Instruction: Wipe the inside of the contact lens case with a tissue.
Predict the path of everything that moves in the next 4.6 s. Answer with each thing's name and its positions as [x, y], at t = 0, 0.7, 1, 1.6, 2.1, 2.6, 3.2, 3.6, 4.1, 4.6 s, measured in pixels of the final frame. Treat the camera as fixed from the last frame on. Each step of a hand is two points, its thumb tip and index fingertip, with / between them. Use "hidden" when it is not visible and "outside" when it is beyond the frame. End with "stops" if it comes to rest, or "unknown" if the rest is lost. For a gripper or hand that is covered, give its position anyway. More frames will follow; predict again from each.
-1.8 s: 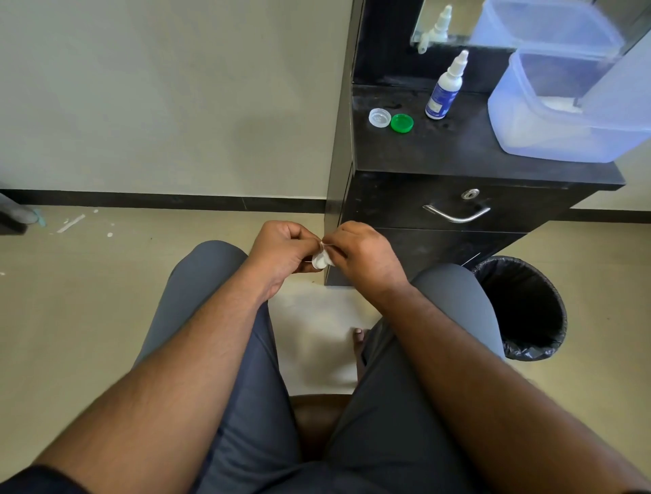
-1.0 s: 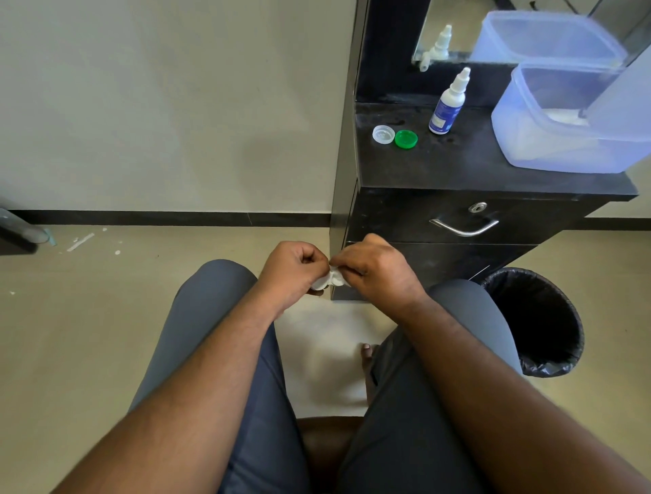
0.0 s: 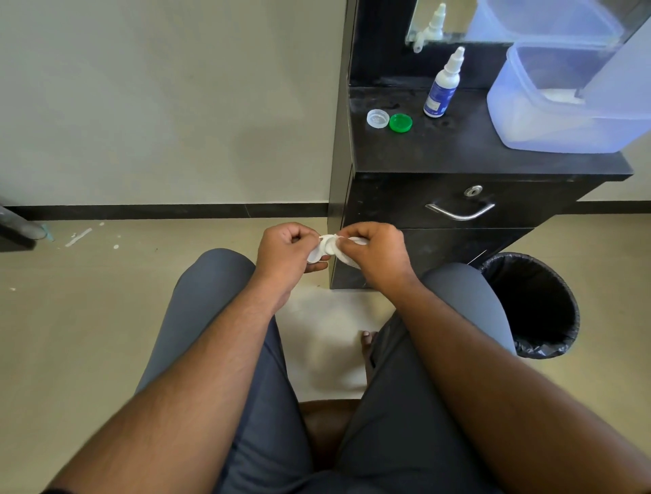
white contact lens case: [320, 249] [332, 259] [332, 252] [321, 238] [336, 244] [319, 230] [329, 253] [332, 248] [318, 224] [320, 238]
white tissue piece: [346, 252] [352, 260] [357, 273] [367, 268] [368, 266] [361, 259] [335, 263] [347, 262] [347, 272] [341, 251]
left hand: [315, 239]/[321, 242] [328, 259]/[325, 256] [326, 254]/[322, 254] [316, 239]/[312, 242] [331, 248]/[330, 250] [315, 232]/[314, 235] [320, 255]/[325, 259] [321, 252]/[327, 255] [312, 230]/[316, 230] [315, 245]/[322, 252]
right hand: [341, 239]/[340, 234] [341, 237]/[341, 236] [341, 244]/[340, 246] [348, 248]/[348, 246] [346, 239]/[344, 236] [347, 239]/[345, 235] [336, 256]/[329, 249] [346, 244]/[338, 240] [339, 248]/[335, 248] [329, 247]/[326, 239]

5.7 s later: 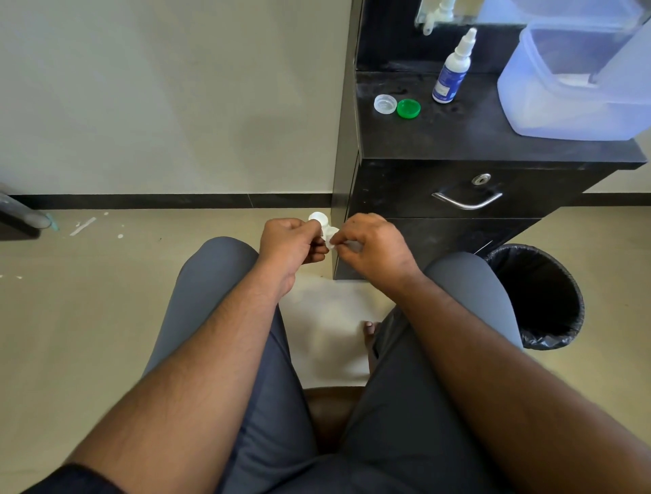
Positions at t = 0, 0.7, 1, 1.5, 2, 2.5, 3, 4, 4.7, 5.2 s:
white contact lens case: [322, 227] [339, 236] [349, 245] [336, 261] [333, 259] [333, 238] [338, 239] [337, 227] [328, 219] [326, 210]
white tissue piece: [334, 237] [366, 252] [368, 249] [372, 264] [370, 268] [353, 246] [355, 247] [355, 253] [350, 250] [338, 242]
left hand: [315, 233]/[321, 237] [328, 234]/[334, 245] [337, 242]/[338, 256] [332, 251]/[333, 255] [326, 248]/[332, 250] [328, 233]/[328, 236] [330, 237]/[332, 241] [331, 230]/[332, 233] [325, 222]/[322, 225] [329, 220]/[327, 220]
right hand: [338, 242]/[331, 236] [350, 231]/[354, 226] [355, 221]/[356, 215] [349, 246]/[345, 244] [347, 248]/[344, 249] [353, 220]/[349, 213] [355, 222]/[347, 215] [351, 227]/[346, 221] [347, 224]/[342, 217] [352, 220]/[346, 211]

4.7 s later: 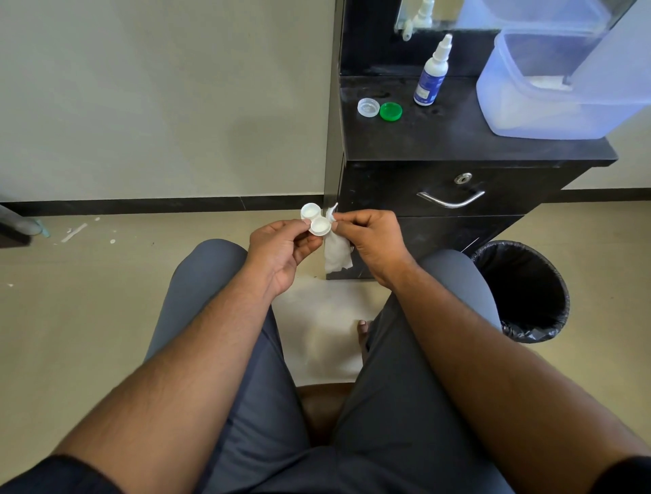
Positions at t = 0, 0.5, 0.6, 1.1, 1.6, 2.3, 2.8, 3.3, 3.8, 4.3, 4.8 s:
white contact lens case: [315, 219] [313, 210] [314, 208] [310, 208] [326, 231] [312, 220] [318, 227] [320, 239] [312, 234] stops
white tissue piece: [337, 249] [325, 241] [324, 242] [349, 229] [350, 248] [343, 246] [340, 251] [328, 228] [323, 227] stops
left hand: [312, 222]/[310, 224] [316, 220]/[314, 220] [318, 219]/[315, 221] [309, 217]/[308, 224] [316, 232]/[320, 238] [306, 230]/[297, 218] [312, 231]/[310, 229] [311, 244]/[314, 241] [303, 240]/[305, 236] [298, 246]/[304, 240] [305, 241]/[307, 243]
right hand: [334, 223]/[328, 216] [338, 219]/[333, 211] [337, 220]/[333, 213] [357, 211]/[355, 203] [339, 224]/[336, 220] [337, 226]/[335, 220] [333, 229]/[329, 219] [329, 240]/[321, 231] [324, 239]/[318, 231] [317, 249]/[311, 239] [317, 249]/[309, 245]

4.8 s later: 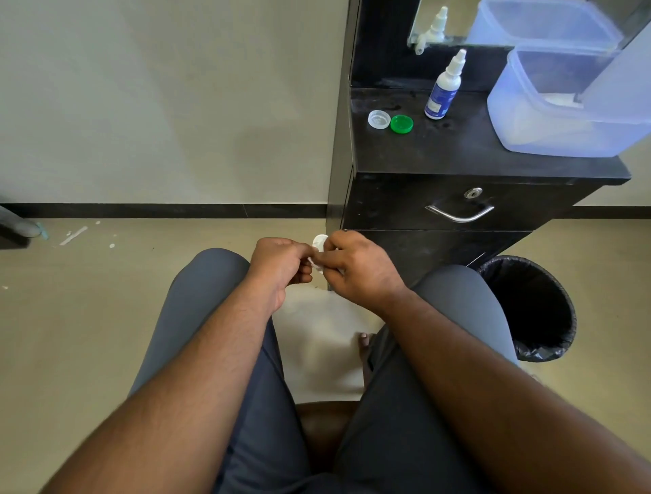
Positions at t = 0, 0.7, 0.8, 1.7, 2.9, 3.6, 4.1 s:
white tissue piece: [330, 245] [333, 249] [329, 245] [331, 265] [332, 274] [326, 250] [334, 270]
left hand: [312, 254]/[313, 256] [307, 251]/[313, 256] [306, 252]/[312, 256] [297, 246]/[306, 249] [297, 257]/[306, 249] [303, 268]/[316, 268] [302, 266]/[315, 267]
right hand: [324, 263]/[315, 258] [335, 253]/[326, 248] [330, 260]/[320, 254] [335, 256]/[327, 244] [331, 262]/[319, 251] [329, 273]/[316, 274] [322, 274]/[316, 273]

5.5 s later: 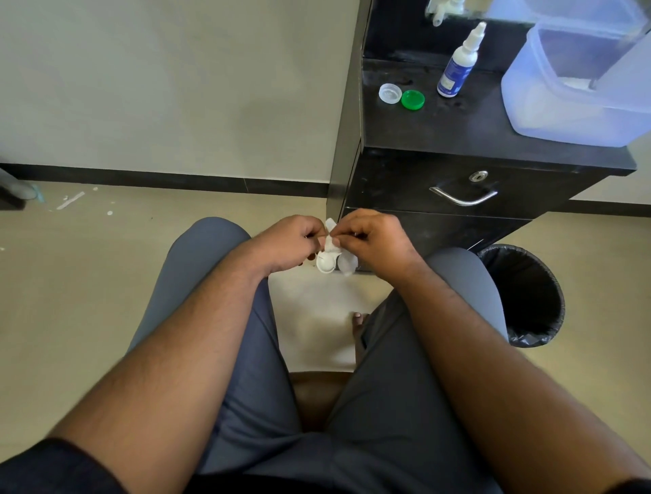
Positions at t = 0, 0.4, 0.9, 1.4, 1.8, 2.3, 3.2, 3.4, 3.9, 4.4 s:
white contact lens case: [327, 257] [329, 251] [327, 245] [325, 246] [321, 240] [321, 232] [326, 238] [325, 237] [329, 244] [330, 247]
white tissue piece: [345, 259] [347, 256] [351, 257] [345, 257] [351, 257] [357, 249] [344, 253] [342, 252] [345, 256] [347, 260]
left hand: [325, 240]/[326, 249] [329, 233]/[327, 242] [323, 228]/[325, 237] [323, 228]/[325, 238] [315, 223]/[319, 233] [314, 218]/[320, 228] [316, 223]/[324, 234] [316, 222]/[322, 235] [326, 225]/[330, 239] [331, 226]/[333, 239]
right hand: [338, 239]/[333, 234] [339, 229]/[336, 227] [341, 234]/[340, 232] [338, 232]/[335, 229] [342, 230]/[339, 228] [342, 227]/[339, 220] [339, 222]/[336, 223] [338, 226]/[336, 226] stops

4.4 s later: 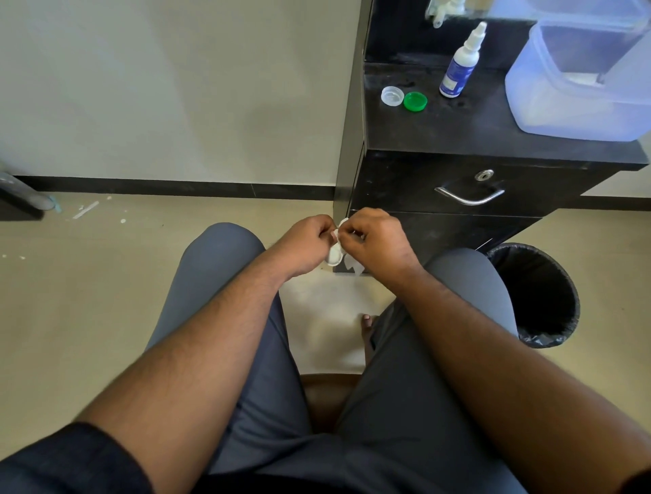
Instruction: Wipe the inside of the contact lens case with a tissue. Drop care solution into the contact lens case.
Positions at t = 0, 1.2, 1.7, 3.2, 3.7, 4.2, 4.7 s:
white contact lens case: [336, 251] [358, 196] [355, 202] [440, 132] stops
white tissue piece: [353, 263] [351, 231] [356, 231] [442, 163] [523, 236] [547, 275] [497, 303]
left hand: [336, 230]/[338, 242] [345, 187]/[352, 194] [347, 184]/[355, 199] [432, 102]/[445, 100] [570, 185]/[571, 181] [608, 173]/[638, 154] [628, 176]/[648, 164]
right hand: [342, 231]/[340, 233] [374, 196]/[367, 195] [373, 199]/[367, 197] [491, 124]/[487, 119] [590, 215]/[590, 210] [588, 265]/[589, 263] [586, 248]/[582, 244]

